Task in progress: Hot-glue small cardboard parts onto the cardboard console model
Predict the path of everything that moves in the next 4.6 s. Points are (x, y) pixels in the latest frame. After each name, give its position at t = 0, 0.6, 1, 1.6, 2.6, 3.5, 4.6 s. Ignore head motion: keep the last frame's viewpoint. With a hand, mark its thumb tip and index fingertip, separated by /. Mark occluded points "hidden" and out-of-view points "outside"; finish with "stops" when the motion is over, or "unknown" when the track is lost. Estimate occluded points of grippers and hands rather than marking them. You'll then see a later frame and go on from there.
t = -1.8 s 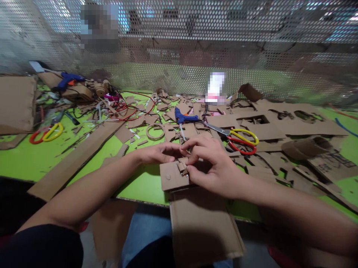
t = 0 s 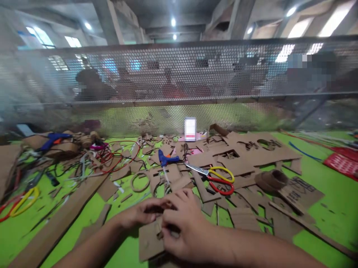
cardboard console model: (153, 242) (156, 224) (157, 233) (160, 232) (170, 222) (185, 198) hidden
cardboard ring with tab: hidden (161, 214) hidden hidden hidden (193, 189) hidden
left hand: (155, 220)/(170, 209) (155, 214)/(164, 197) (156, 230)/(160, 218) (159, 226)/(161, 213) (149, 186)/(158, 177) (142, 189)/(155, 176) unknown
right hand: (164, 230)/(165, 225) (164, 221)/(166, 223) (165, 221)/(168, 220) (166, 222)/(169, 222) (190, 219)/(198, 186) (199, 198)/(199, 184) (208, 167)/(209, 170)

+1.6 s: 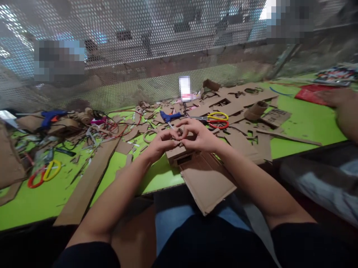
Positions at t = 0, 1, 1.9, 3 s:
cardboard console model: (179, 153) (185, 146) (193, 132) hidden
left hand: (178, 144)/(177, 140) (162, 125)/(167, 122) (158, 126)/(165, 120) unknown
right hand: (183, 142)/(185, 141) (200, 139)/(202, 115) (204, 122)/(202, 117) (206, 109)/(208, 113)

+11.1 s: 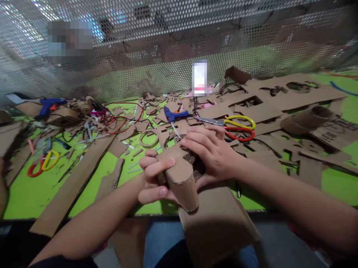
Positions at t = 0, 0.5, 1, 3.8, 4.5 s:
cardboard console model: (181, 175) (181, 173) (181, 173) hidden (196, 196)
cardboard ring with tab: (191, 157) hidden hidden hidden (204, 170)
left hand: (185, 198)/(168, 171) (188, 178)/(174, 160) (167, 210)/(149, 175) (164, 140)/(164, 133) (156, 242)/(186, 137)
right hand: (188, 189)/(181, 141) (191, 187)/(179, 153) (189, 178)/(180, 150) unknown

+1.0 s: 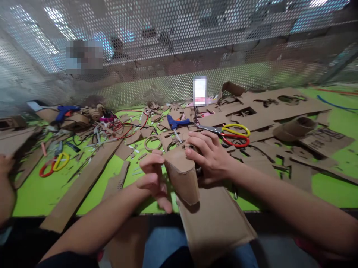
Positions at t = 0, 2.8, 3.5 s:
cardboard console model: (183, 173) hidden (196, 192)
left hand: (171, 205)/(156, 172) (168, 143)/(168, 138) (162, 228)/(188, 141)

